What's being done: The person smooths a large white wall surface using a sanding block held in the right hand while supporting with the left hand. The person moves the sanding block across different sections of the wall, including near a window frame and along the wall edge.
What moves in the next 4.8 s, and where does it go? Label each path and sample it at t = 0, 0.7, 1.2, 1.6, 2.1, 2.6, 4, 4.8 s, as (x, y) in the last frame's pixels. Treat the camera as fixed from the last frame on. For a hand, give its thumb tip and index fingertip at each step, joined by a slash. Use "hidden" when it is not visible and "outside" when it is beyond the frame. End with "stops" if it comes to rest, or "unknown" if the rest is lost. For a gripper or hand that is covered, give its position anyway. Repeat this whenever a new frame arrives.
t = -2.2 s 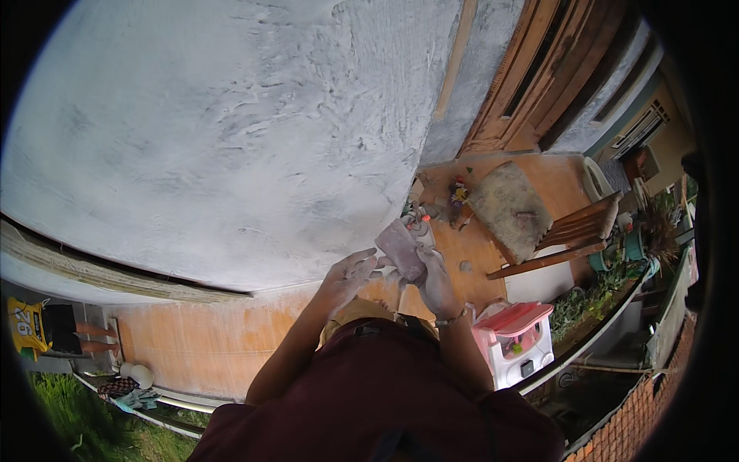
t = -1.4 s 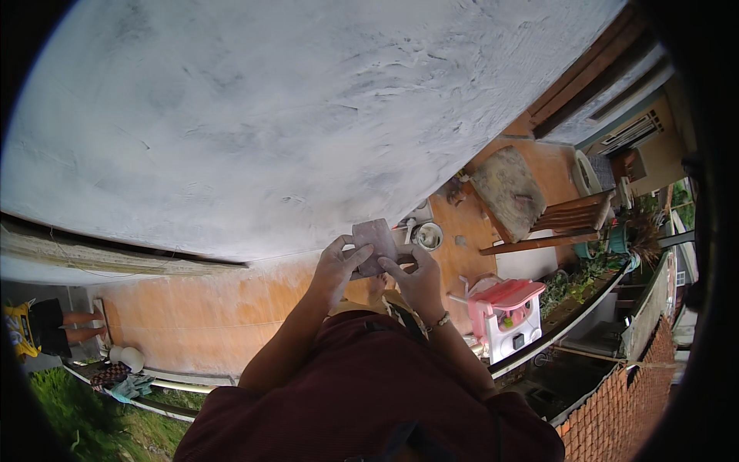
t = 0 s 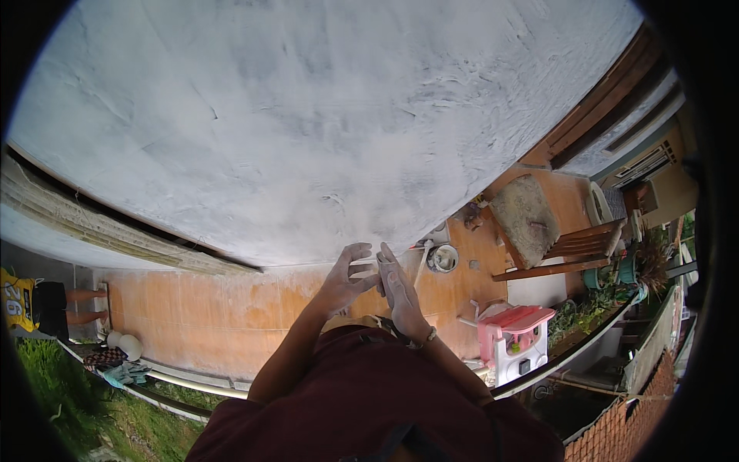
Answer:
gray sandpaper sanding block: (382, 278) (478, 183) (476, 178) (461, 184) (443, 164) (382, 164) (331, 196) (372, 200)
left hand: (371, 274)/(363, 250) (363, 194)/(338, 177) (380, 212)/(361, 197) (389, 215)/(386, 200) (347, 165)/(321, 151) (326, 182)/(302, 171) (329, 212)/(306, 207) (340, 227)/(309, 218)
right hand: (395, 272)/(384, 251) (463, 182)/(482, 167) (465, 176)/(474, 171) (451, 179)/(462, 171) (429, 164)/(436, 156) (381, 172)/(372, 167) (334, 206)/(322, 203) (364, 202)/(354, 199)

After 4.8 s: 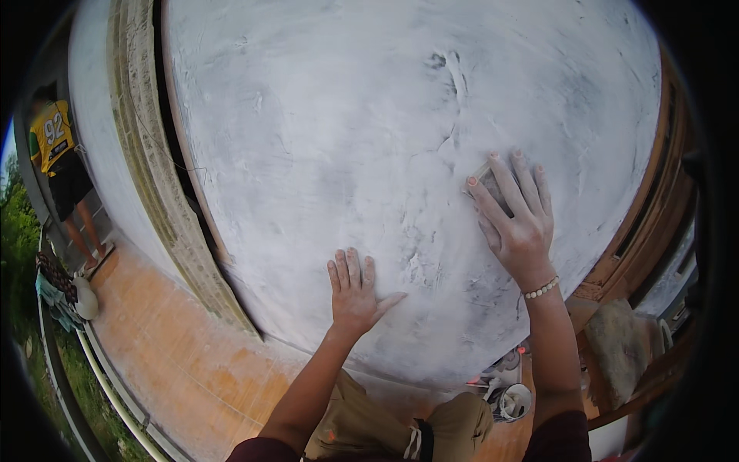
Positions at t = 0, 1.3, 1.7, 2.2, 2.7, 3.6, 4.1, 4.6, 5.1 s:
gray sandpaper sanding block: (494, 188) (562, 179) (419, 294) (429, 287) (469, 259) (531, 283) (491, 303) (494, 321) (512, 334)
left hand: (403, 294)/(367, 254) (379, 303)/(331, 273) (370, 219)/(336, 183) (367, 212)/(344, 172) (364, 213)/(337, 173) (482, 205)/(482, 146) (487, 222)/(491, 169) (475, 302)/(492, 269) (465, 331)/(483, 282)
right hand: (478, 199)/(467, 174) (533, 192)/(535, 166) (417, 306)/(398, 289) (428, 298)/(410, 282) (467, 271)/(465, 248) (513, 293)/(527, 275) (481, 313)/(486, 296) (485, 320)/(497, 304) (498, 324)/(509, 310)

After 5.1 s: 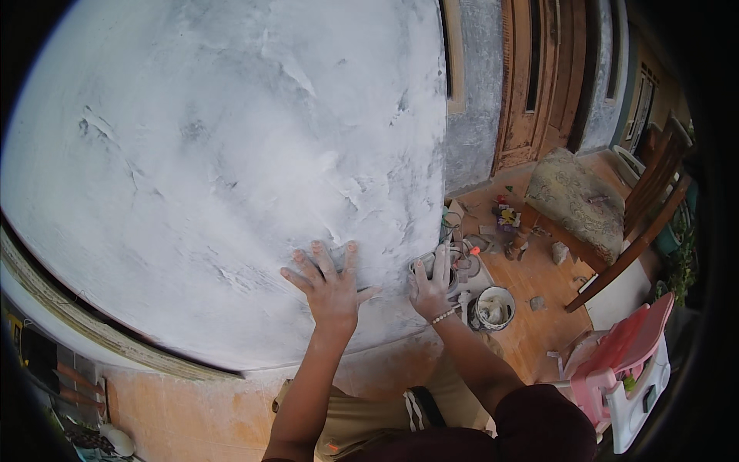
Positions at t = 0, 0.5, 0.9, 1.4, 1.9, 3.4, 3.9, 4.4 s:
gray sandpaper sanding block: (427, 268) (434, 258) (421, 191) (412, 70) (419, 135) (401, 148) (401, 124) (377, 61)
left hand: (379, 288)/(350, 240) (381, 288)/(351, 243) (383, 285)/(350, 243) (383, 282)/(350, 238) (327, 186)/(288, 136) (299, 238)/(268, 205) (238, 214)/(199, 180) (238, 234)/(197, 206)
right hand: (406, 266)/(407, 247) (416, 261)/(412, 246) (405, 222)/(401, 203) (395, 117)/(395, 71) (402, 165)/(400, 125) (375, 183)/(379, 146) (371, 164)/(374, 123) (350, 101)/(342, 53)

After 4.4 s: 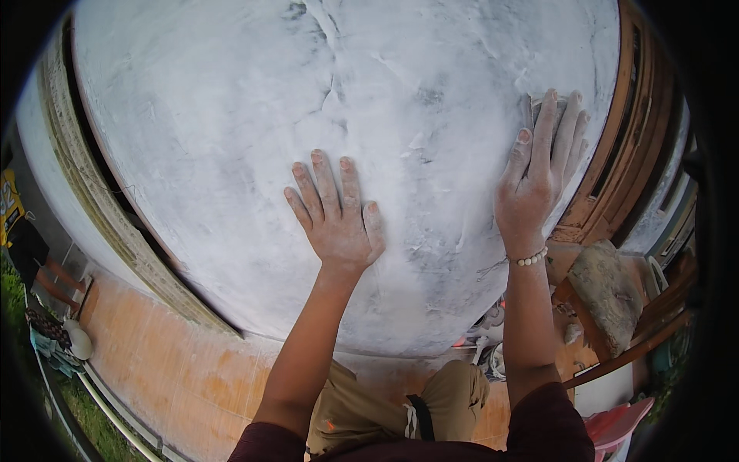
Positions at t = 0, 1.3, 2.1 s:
gray sandpaper sanding block: (546, 124) (477, 114) (350, 258)
left hand: (363, 202)/(337, 158) (276, 190)/(247, 150) (253, 197)/(218, 165)
right hand: (512, 140)/(527, 104) (444, 137)/(467, 94) (349, 260)/(328, 246)

